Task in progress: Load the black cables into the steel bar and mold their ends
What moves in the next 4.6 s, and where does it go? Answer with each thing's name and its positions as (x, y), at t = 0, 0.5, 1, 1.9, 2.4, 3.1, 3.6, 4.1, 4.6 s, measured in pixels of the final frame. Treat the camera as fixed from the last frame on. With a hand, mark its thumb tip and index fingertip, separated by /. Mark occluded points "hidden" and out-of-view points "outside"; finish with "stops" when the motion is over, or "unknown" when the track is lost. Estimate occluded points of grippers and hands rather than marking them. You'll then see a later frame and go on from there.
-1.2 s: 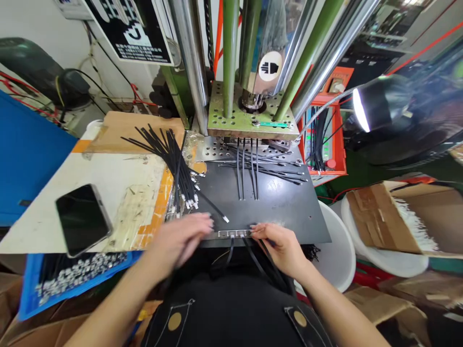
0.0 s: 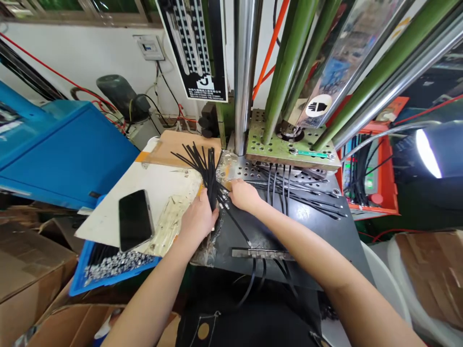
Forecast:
slotted steel bar: hidden hidden hidden (283, 154) (281, 160) (308, 194) (348, 235) (330, 229) (322, 238)
set of four black cables: (279, 189) (279, 189) (279, 189) (279, 189) (279, 189) (301, 232) (319, 263) (322, 246) (288, 185)
bundle of black cables with silver plugs: (216, 183) (223, 198) (240, 203) (252, 206) stops
left hand: (217, 206)/(207, 189) (211, 210)/(213, 206) (213, 204)/(211, 198) (249, 221)/(249, 214) unknown
right hand: (232, 192)/(233, 188) (229, 224)/(236, 209) (248, 216)/(260, 208) (291, 204)/(287, 198) (304, 144)/(301, 134) (334, 212)/(323, 203) outside (344, 240)/(324, 216) (321, 213)/(317, 196)

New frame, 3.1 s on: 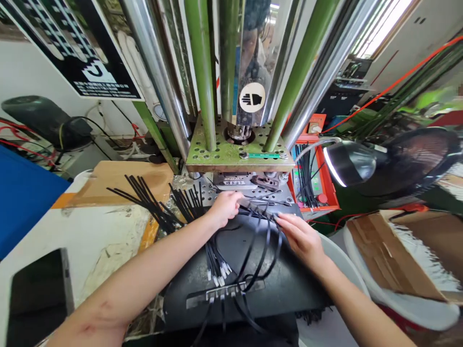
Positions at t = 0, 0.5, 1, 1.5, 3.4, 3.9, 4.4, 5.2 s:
slotted steel bar: (259, 214) (298, 248) (285, 244) (281, 254) (281, 254) (281, 254) (281, 254) (236, 300)
set of four black cables: (260, 254) (283, 287) (281, 268) (241, 209) (252, 209) (252, 209) (252, 209) hidden
left hand: (243, 195)/(242, 199) (278, 225)/(275, 231) (294, 305)/(280, 285) (213, 229)/(214, 219) (191, 313)/(210, 287) (180, 317)/(179, 338) unknown
right hand: (284, 228)/(274, 221) (388, 249)/(378, 238) (297, 254)/(277, 233) (273, 231)/(268, 214) (280, 324)/(280, 306) unknown

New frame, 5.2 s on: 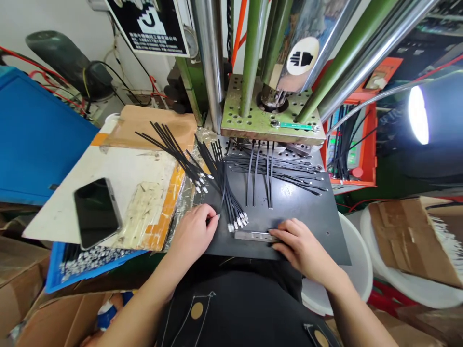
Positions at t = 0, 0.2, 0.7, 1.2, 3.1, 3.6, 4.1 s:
slotted steel bar: (263, 237) (255, 239) (255, 239) (273, 239) (253, 234) (257, 236) (259, 235)
left hand: (214, 218)/(214, 219) (176, 241)/(182, 231) (230, 230)/(237, 232) (253, 238)/(257, 244) (173, 260)/(190, 245) (235, 237)/(238, 239) (233, 231)/(236, 231)
right hand: (278, 241)/(271, 234) (246, 213)/(246, 211) (315, 224)/(306, 225) (292, 254)/(282, 254) (277, 244)/(271, 249) (280, 240)/(273, 232) (289, 240)/(279, 231)

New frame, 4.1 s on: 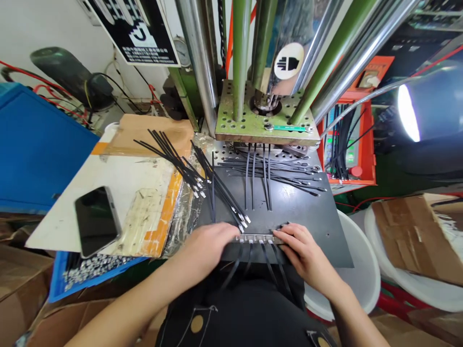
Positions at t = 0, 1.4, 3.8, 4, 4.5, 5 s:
slotted steel bar: hidden hidden (261, 131) (261, 131) (259, 137) (258, 146)
set of four black cables: (258, 177) (258, 177) (258, 177) (258, 177) (258, 175) (257, 189)
bundle of black cables with silver plugs: (223, 190) (217, 179) (223, 186) (227, 189) (236, 187) (236, 187)
bundle of black cables with silver plugs: (178, 162) (170, 158) (158, 176) (185, 173) (207, 160) (207, 160)
left hand: (229, 235)/(233, 235) (212, 197)/(207, 179) (165, 179)/(161, 178) (193, 181)/(190, 179) (240, 131)/(239, 133) (243, 127)/(243, 134)
right hand: (287, 242)/(276, 234) (243, 211)/(243, 206) (219, 201)/(219, 199) (234, 188)/(235, 189) (278, 118)/(274, 111) (281, 139)/(276, 132)

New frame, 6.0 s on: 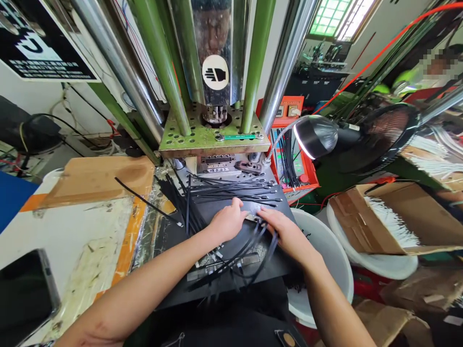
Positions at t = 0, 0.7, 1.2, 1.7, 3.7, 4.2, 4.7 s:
slotted steel bar: (255, 217) (266, 226) (266, 226) (266, 226) (258, 224) (244, 247) (224, 280)
slotted steel bar: (223, 269) (225, 267) (222, 168) (220, 167) hidden hidden hidden
set of four black cables: (246, 255) (235, 190) hidden hidden hidden hidden hidden
set of four black cables: (226, 292) (227, 289) (230, 213) (225, 204) (227, 199) stops
left hand: (248, 213)/(245, 211) (193, 275)/(196, 267) (196, 171)/(203, 166) (203, 168)/(207, 160) unknown
right hand: (277, 225)/(266, 212) (252, 259)/(243, 245) (245, 161)/(239, 159) (235, 161)/(228, 155) (270, 230)/(269, 222) unknown

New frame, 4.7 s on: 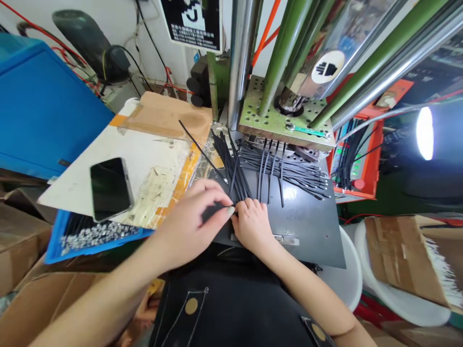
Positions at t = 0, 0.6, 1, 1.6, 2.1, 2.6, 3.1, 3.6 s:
slotted steel bar: (269, 237) (269, 237) (267, 239) (272, 234) (253, 231) stops
black cable with silver plug: hidden (189, 189) (237, 250) (254, 263) (244, 255) stops
black cable with silver plug: hidden hidden (299, 275) (278, 265) (266, 259) stops
black cable with silver plug: hidden hidden hidden hidden (244, 176) (286, 214) (303, 274) (297, 278)
black cable with silver plug: (202, 151) (202, 151) (202, 151) (202, 151) (201, 147) (207, 160) (219, 196) (237, 249)
left hand: (214, 221)/(216, 213) (157, 211)/(166, 205) (250, 230)/(251, 235) (260, 241)/(265, 246) (224, 181)/(226, 179) (215, 212)/(224, 205) unknown
right hand: (236, 214)/(238, 213) (355, 222)/(346, 217) (289, 244)/(282, 248) (279, 237)/(278, 233) (252, 203)/(254, 193) (324, 228)/(315, 226) (283, 240)/(276, 241) (281, 238)/(268, 234)

